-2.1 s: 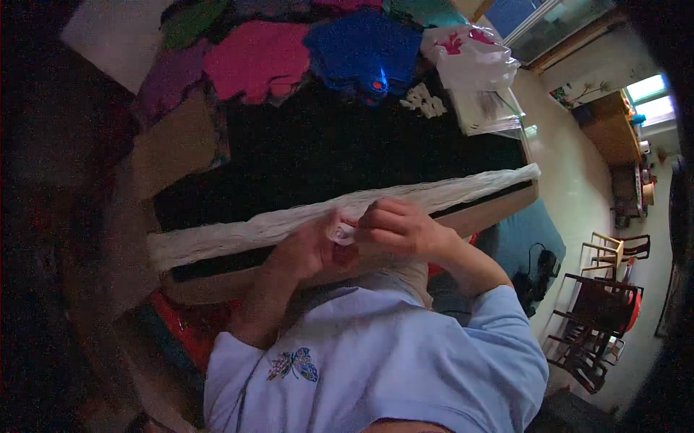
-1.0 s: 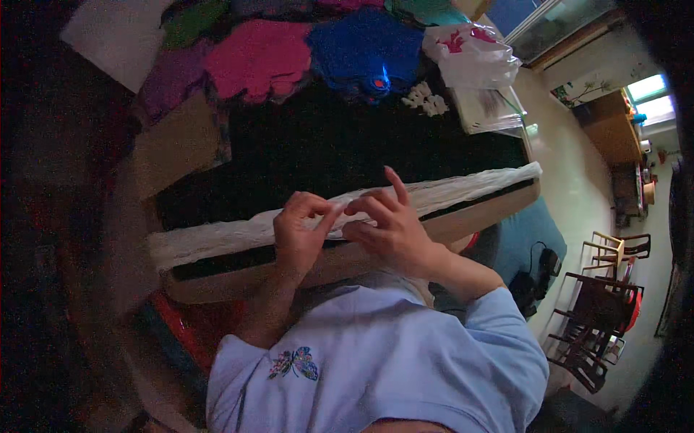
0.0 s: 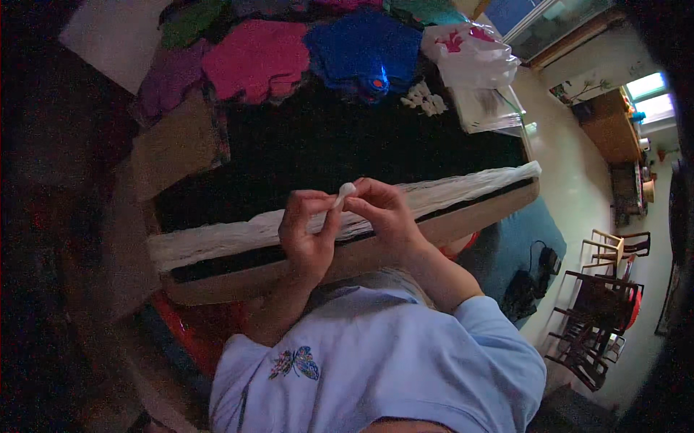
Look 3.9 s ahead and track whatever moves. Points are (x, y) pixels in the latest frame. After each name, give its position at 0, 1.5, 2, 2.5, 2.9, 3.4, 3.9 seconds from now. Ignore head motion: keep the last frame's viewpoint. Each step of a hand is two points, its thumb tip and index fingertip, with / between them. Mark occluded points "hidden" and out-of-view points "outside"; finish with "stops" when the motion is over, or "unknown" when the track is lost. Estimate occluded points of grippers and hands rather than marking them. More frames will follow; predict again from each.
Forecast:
white string, wound into a small coil: hidden hidden hidden (399, 200) (324, 181) (347, 189) (304, 178)
left hand: (340, 209)/(334, 200) (376, 236)/(382, 218) (375, 236)/(382, 217) (400, 231)/(401, 200) (301, 178)/(307, 146) (328, 216)/(337, 213) (258, 159)/(270, 152)
right hand: (349, 202)/(347, 202) (415, 187)/(414, 183) (411, 223)/(408, 218) (396, 197)/(389, 193) (361, 200)/(354, 198) (367, 178)/(364, 166) (361, 217)/(352, 207)

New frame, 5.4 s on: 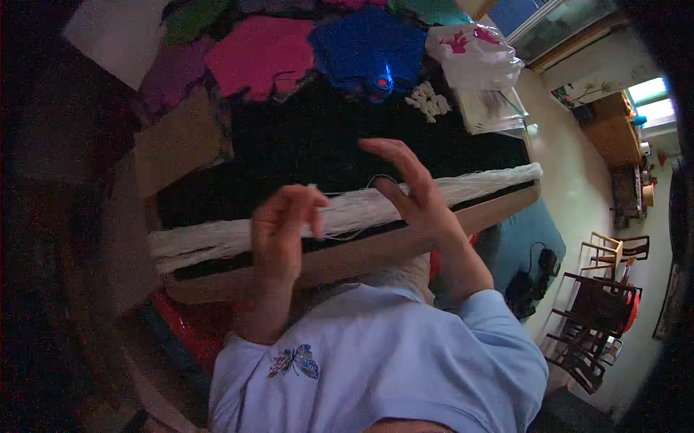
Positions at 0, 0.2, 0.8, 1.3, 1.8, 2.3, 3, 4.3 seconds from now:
white string, wound into a small coil: (317, 195) (325, 179) (337, 205) (356, 231) (271, 196) (270, 204) (252, 177) (348, 251)
left hand: (296, 197)/(310, 195) (321, 185)/(337, 184) (330, 213)/(341, 209) (345, 240)/(353, 234) (227, 219)/(230, 194) (266, 204)/(272, 183) (237, 186)/(250, 163) (338, 259)/(357, 235)
right hand: (369, 188)/(361, 157) (344, 212)/(329, 199) (342, 247)/(345, 225) (355, 234)/(355, 217) (375, 213)/(373, 211) (380, 212)/(373, 201) (377, 232)/(371, 219) (372, 226)/(367, 212)

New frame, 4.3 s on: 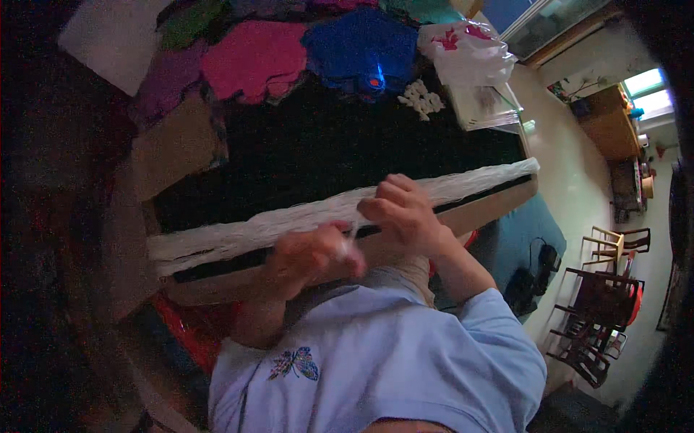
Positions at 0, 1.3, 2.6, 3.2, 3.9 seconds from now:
white string, wound into a small coil: (346, 247) (322, 211) (349, 244) (346, 226) (345, 210)
left hand: (336, 254)/(355, 231) (320, 240)/(336, 244) (335, 243)/(342, 224) (338, 236)/(343, 220) (349, 231)/(346, 209)
right hand: (369, 222)/(364, 208) (350, 222)/(346, 214) (356, 225)/(355, 219) stops

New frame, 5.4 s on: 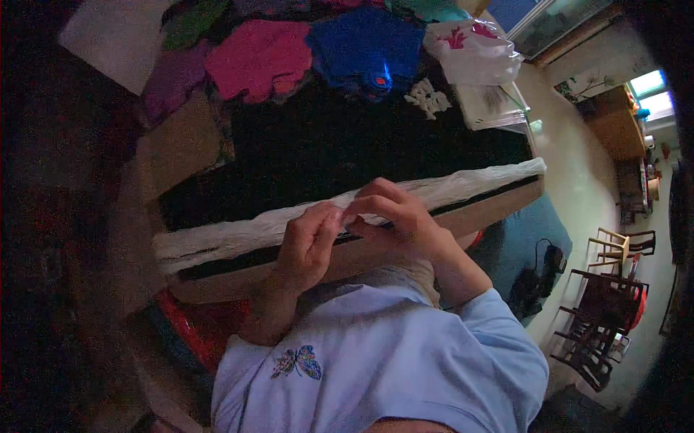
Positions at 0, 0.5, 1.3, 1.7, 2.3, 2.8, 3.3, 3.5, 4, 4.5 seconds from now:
white string, wound into a small coil: (344, 218) (347, 215) (346, 208) (347, 206) (348, 202) (353, 205) (372, 227) (346, 194) stops
left hand: (334, 214)/(341, 216) (341, 211)/(345, 214) (335, 203)/(332, 192) (334, 202)/(335, 190) (347, 211)/(352, 210) (339, 215)/(344, 204) (350, 228)/(352, 219) (333, 201)/(332, 194) stops
right hand: (356, 228)/(351, 211) (358, 232)/(355, 218) (364, 211)/(362, 203) (366, 213)/(362, 205) (372, 213)/(367, 211) (367, 209)/(362, 202) (361, 197)/(359, 191) (364, 233)/(356, 223) (365, 218)/(363, 214) (367, 215)/(364, 212)

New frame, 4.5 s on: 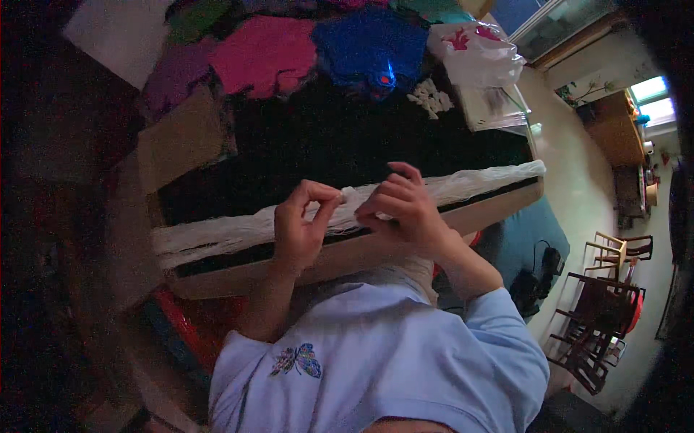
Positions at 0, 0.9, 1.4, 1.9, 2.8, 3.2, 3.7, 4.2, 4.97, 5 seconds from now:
white string, wound into a small coil: (350, 198) (353, 198) (354, 199) (357, 194) (417, 110) stops
left hand: (338, 202)/(334, 197) (342, 203)/(337, 201) (342, 204)/(337, 202) (342, 198)/(341, 195) (365, 227)/(372, 213) (364, 226)/(370, 209) (361, 217)/(367, 202) (357, 207)/(361, 190) (399, 247)/(402, 218) (402, 251)/(405, 218)
right hand: (368, 216)/(366, 212) (364, 218)/(359, 214) (367, 214)/(366, 211) (363, 217)/(360, 209) (411, 161)/(412, 157) (396, 202)/(394, 196) (403, 211)/(400, 206) (408, 186)/(409, 181) (406, 217)/(404, 210) (402, 218)/(401, 210)

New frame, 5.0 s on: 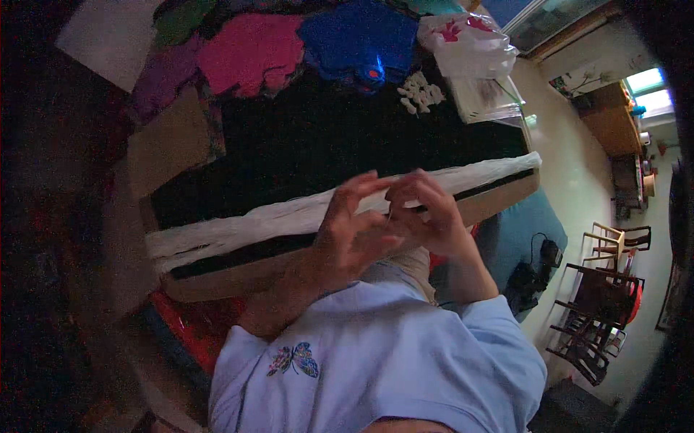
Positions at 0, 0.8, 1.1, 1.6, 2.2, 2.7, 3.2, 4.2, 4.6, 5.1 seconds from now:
white string strand: (389, 211) (344, 209) (287, 165) (317, 199) (315, 199) (328, 213) (331, 209) (337, 200) (341, 195) (310, 178)
left hand: (395, 246)/(398, 214) (335, 211)/(337, 195) (197, 184)/(210, 179) (339, 218)/(347, 216) (315, 200)/(329, 201) (328, 209)/(334, 208) (341, 213)/(346, 212) (331, 205)/(335, 201) (338, 202)/(339, 196) (307, 186)/(317, 187)
right hand: (395, 214)/(395, 205) (348, 198)/(346, 189) (368, 172)/(369, 166) (374, 154)/(353, 133) (338, 250)/(334, 229) (353, 237)/(352, 224) (367, 233)/(362, 218) (357, 239)/(351, 225) (350, 218)/(347, 207) (343, 244)/(339, 236)

